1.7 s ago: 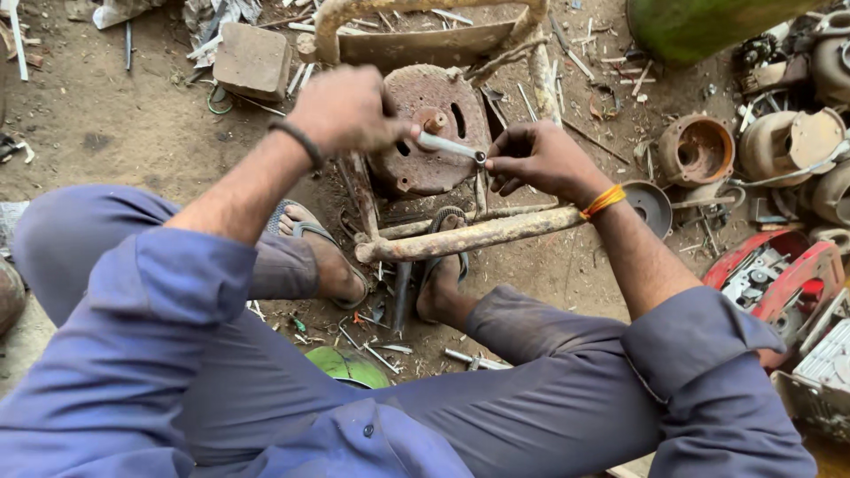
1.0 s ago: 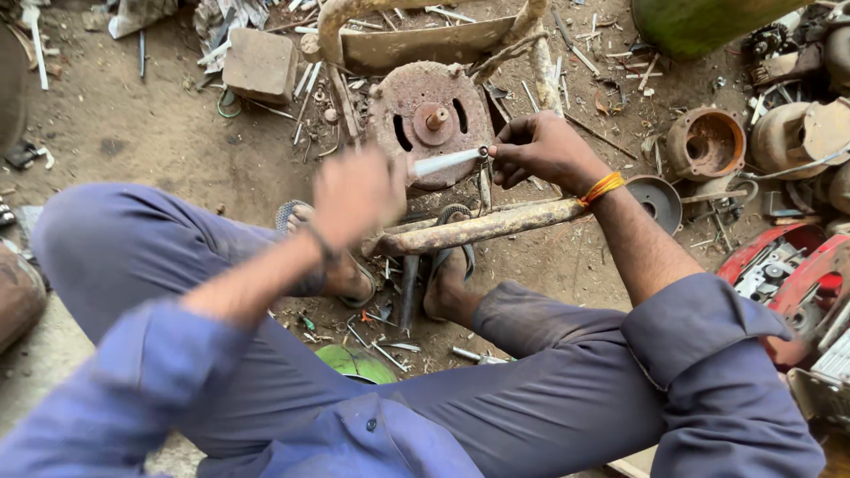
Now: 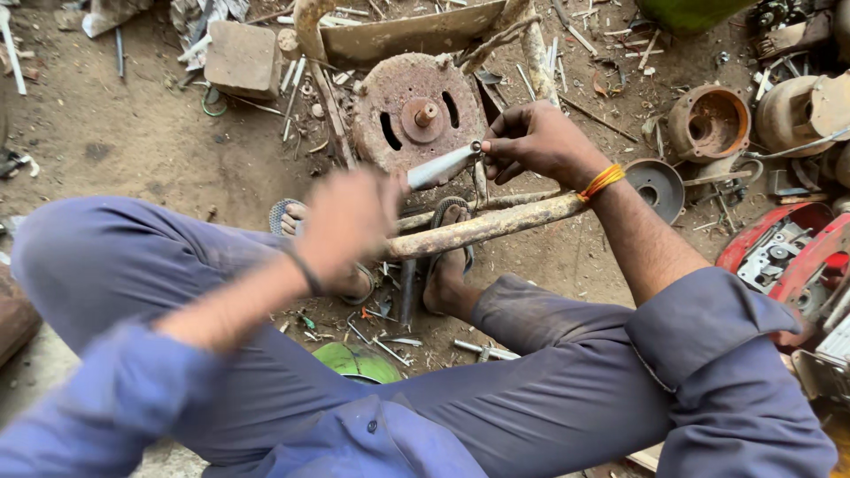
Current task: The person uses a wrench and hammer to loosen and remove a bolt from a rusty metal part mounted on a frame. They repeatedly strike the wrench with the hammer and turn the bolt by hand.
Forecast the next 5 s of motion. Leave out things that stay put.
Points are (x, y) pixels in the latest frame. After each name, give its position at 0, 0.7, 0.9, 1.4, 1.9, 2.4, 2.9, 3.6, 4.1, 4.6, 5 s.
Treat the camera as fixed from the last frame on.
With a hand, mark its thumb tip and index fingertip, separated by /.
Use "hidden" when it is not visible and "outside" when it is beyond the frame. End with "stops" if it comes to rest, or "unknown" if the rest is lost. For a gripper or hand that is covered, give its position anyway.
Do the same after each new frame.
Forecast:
silver ring wrench: (422, 175) (422, 125) (416, 166) (412, 160) (414, 129) (437, 190) (431, 159) (427, 139) (448, 199) (451, 195) (443, 135)
left hand: (402, 162)/(378, 180) (405, 115)/(364, 110) (400, 164)/(370, 194) (393, 164)/(361, 178) (393, 120)/(358, 111) (423, 206)/(407, 219) (411, 153)/(403, 157) (422, 131)/(383, 128) (445, 220)/(430, 216) (447, 202)/(443, 215) (425, 127)/(389, 116)
right hand: (487, 145)/(487, 150) (486, 146)/(486, 152) (485, 143)/(485, 150) (488, 147)/(488, 150) (487, 153)/(486, 153) (495, 145)/(491, 144) (504, 142)/(500, 138) (500, 149)/(499, 146) stops

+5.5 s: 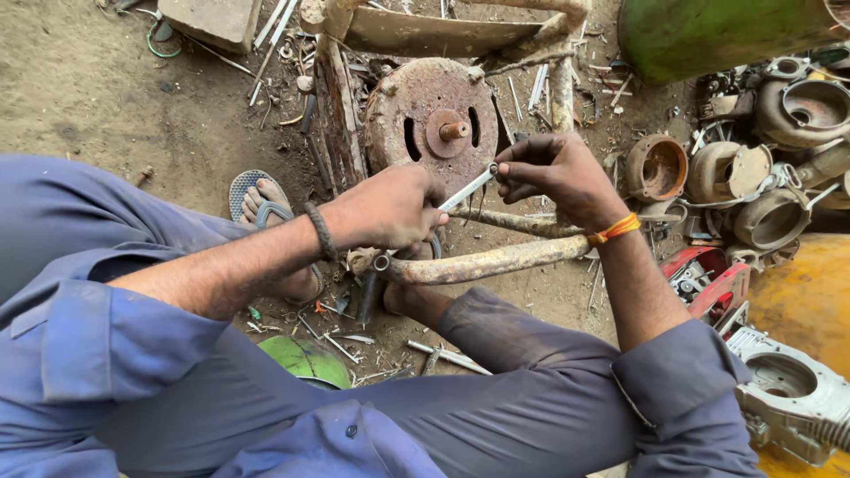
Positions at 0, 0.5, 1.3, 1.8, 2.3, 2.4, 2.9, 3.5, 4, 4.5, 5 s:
silver ring wrench: (446, 206) (440, 176) (451, 187) (443, 204) (440, 202) (447, 206) (441, 166) (435, 182) (439, 212) (454, 194) (442, 175)
left hand: (444, 219)/(440, 217) (433, 181)/(418, 177) (429, 174)/(419, 176) (436, 223)/(428, 219) (435, 220)/(429, 217) (435, 218)/(428, 214) (428, 168)/(414, 164) (404, 187)/(400, 185) (402, 238)/(397, 229) (434, 211)/(416, 208) (403, 176)/(403, 183)
right hand: (502, 168)/(497, 164) (504, 166)/(499, 166) (502, 165)/(499, 166) (504, 166)/(497, 165) (506, 166)/(499, 162) (505, 168)/(498, 164) (503, 169)/(501, 168) (507, 163)/(503, 172) (546, 268)/(544, 277) (536, 259)/(532, 259) (517, 178)/(509, 170)

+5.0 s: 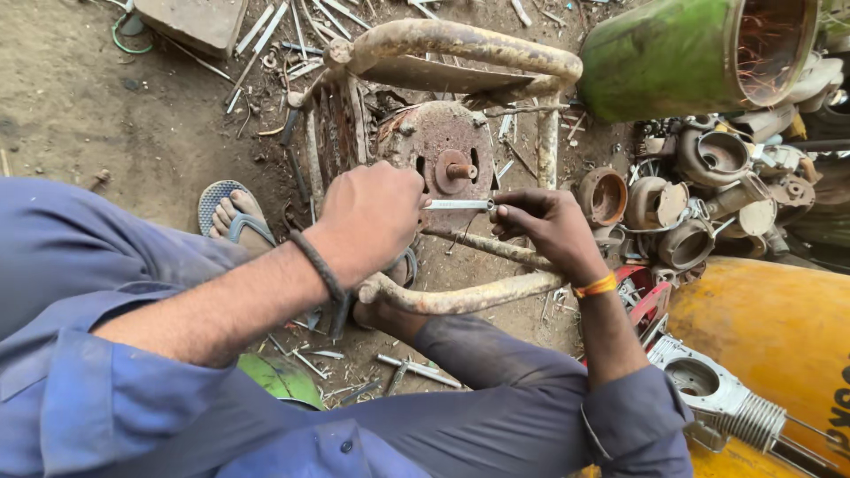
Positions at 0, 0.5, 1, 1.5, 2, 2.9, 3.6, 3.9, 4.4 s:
silver ring wrench: (436, 204) (441, 217) (440, 228) (452, 226) (444, 221) (444, 232) (458, 181) (446, 254) (461, 251)
left hand: (402, 205)/(400, 211) (417, 230)/(408, 230) (428, 230)/(410, 240) (434, 223)/(413, 240) (439, 211)/(410, 227) (432, 238)/(410, 245) (438, 120)/(438, 120) (481, 320)/(416, 257) (436, 291)/(427, 291)
right hand: (502, 211)/(494, 202) (502, 209)/(493, 204) (500, 211)/(495, 209) (512, 210)/(503, 203) (503, 205)/(498, 202) (500, 205)/(495, 201) (502, 206)/(499, 206) (504, 203)/(503, 207) (467, 229)/(489, 241)

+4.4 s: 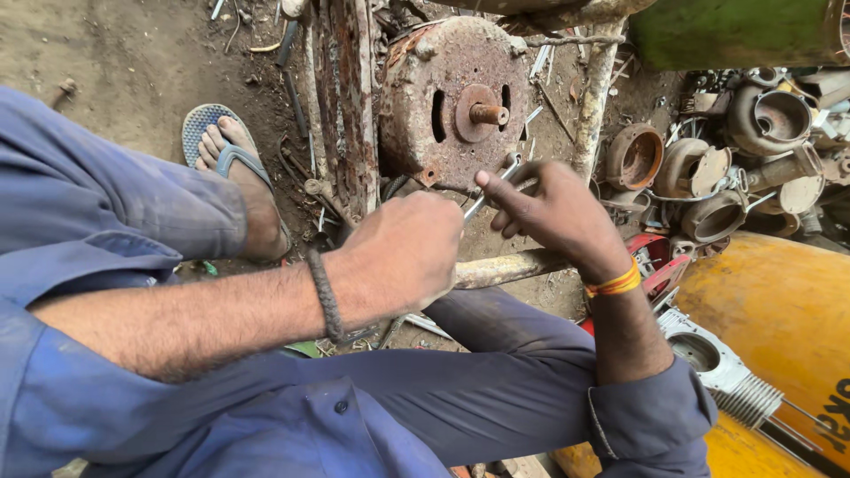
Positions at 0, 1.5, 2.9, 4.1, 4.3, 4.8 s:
silver ring wrench: (473, 208) (525, 226) hidden (459, 192) (465, 146) (475, 130)
rusty tubular frame with mounted motor: (462, 108) (462, 108) (484, 122) (490, 116) stops
left hand: (440, 252)/(430, 251) (640, 397)/(565, 343) outside (448, 211)/(424, 214) (449, 153)/(423, 142) (457, 107)/(448, 105)
right hand: (483, 183)/(506, 198) (506, 182)/(520, 201) (579, 151)/(561, 152) (524, 151)/(515, 150) (522, 156)/(514, 153) (526, 156)/(520, 161)

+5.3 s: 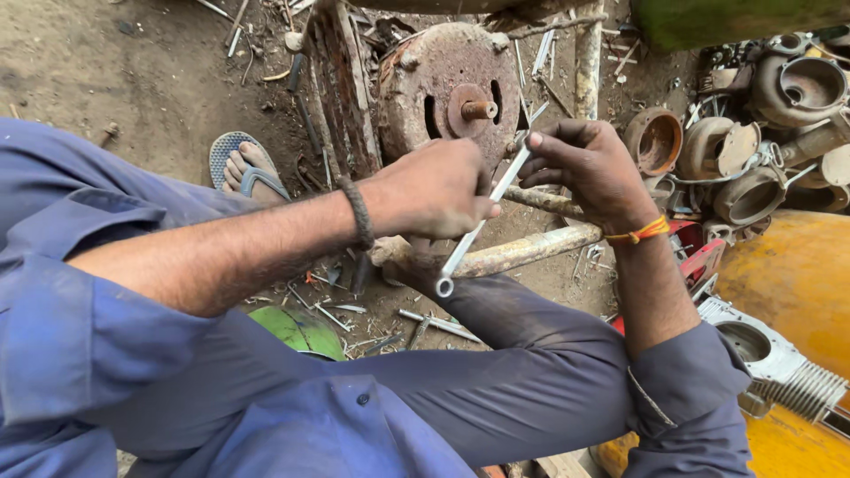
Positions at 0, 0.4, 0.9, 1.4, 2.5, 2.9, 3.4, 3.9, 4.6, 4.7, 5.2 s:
silver ring wrench: (483, 216) (484, 135) (492, 139) (501, 143) (492, 169) (477, 179) (513, 159) (506, 201) (476, 221) (493, 220) (531, 211)
left hand: (475, 213)/(456, 212) (459, 130)/(440, 129) (493, 139)/(476, 135) (463, 130)/(443, 121) (458, 201)/(454, 201) (448, 206)/(442, 205) (492, 176)/(481, 174) (500, 134)/(522, 128) (483, 157)/(511, 150) (480, 147)/(508, 145) (487, 152)/(525, 146)
right hand: (534, 139)/(524, 142) (530, 148)/(526, 151) (532, 153)/(539, 152) (541, 150)/(535, 149) (532, 259)/(511, 274) (426, 243)/(421, 223) (461, 220)/(452, 199) (477, 262)/(465, 276) (478, 265)/(446, 273) (503, 269)/(475, 280) (550, 261)/(536, 288)

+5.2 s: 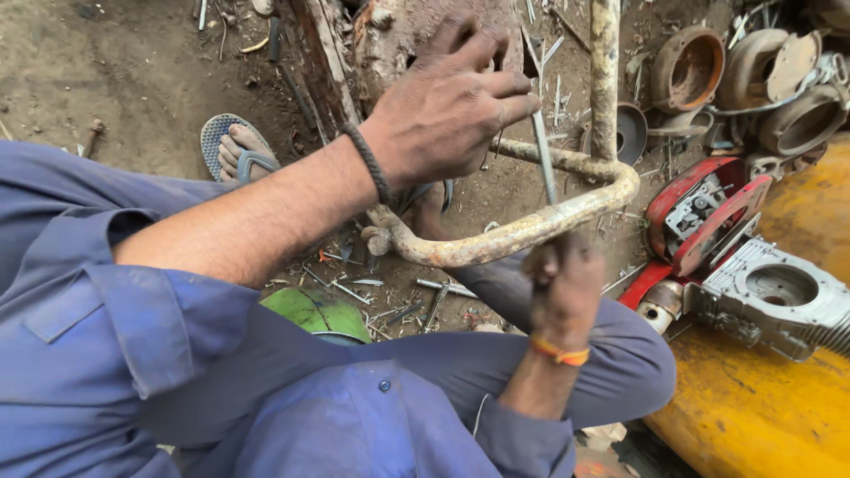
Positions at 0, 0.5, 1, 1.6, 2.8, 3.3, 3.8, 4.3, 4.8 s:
silver ring wrench: (547, 173) (514, 181) (528, 170) (490, 183) (566, 148) (562, 154) stops
rusty tubular frame with mounted motor: (436, 60) (436, 60) (436, 60) (436, 60) (436, 60) (465, 68) (469, 73) (489, 81) (497, 93)
left hand: (492, 111)/(536, 99) (485, 112)/(514, 95) (489, 116)/(528, 94) (488, 116)/(516, 102) (483, 92)/(475, 65) (487, 88)/(485, 60) (490, 90)/(481, 60) (495, 95)/(482, 65) (487, 95)/(452, 76)
right hand: (571, 226)/(557, 256) (516, 246)/(507, 242) (527, 237)/(520, 245) (483, 246)/(463, 255) (591, 213)/(556, 223) (583, 214)/(552, 224) (583, 215)/(552, 225) (579, 218)/(549, 230) (564, 220)/(537, 231)

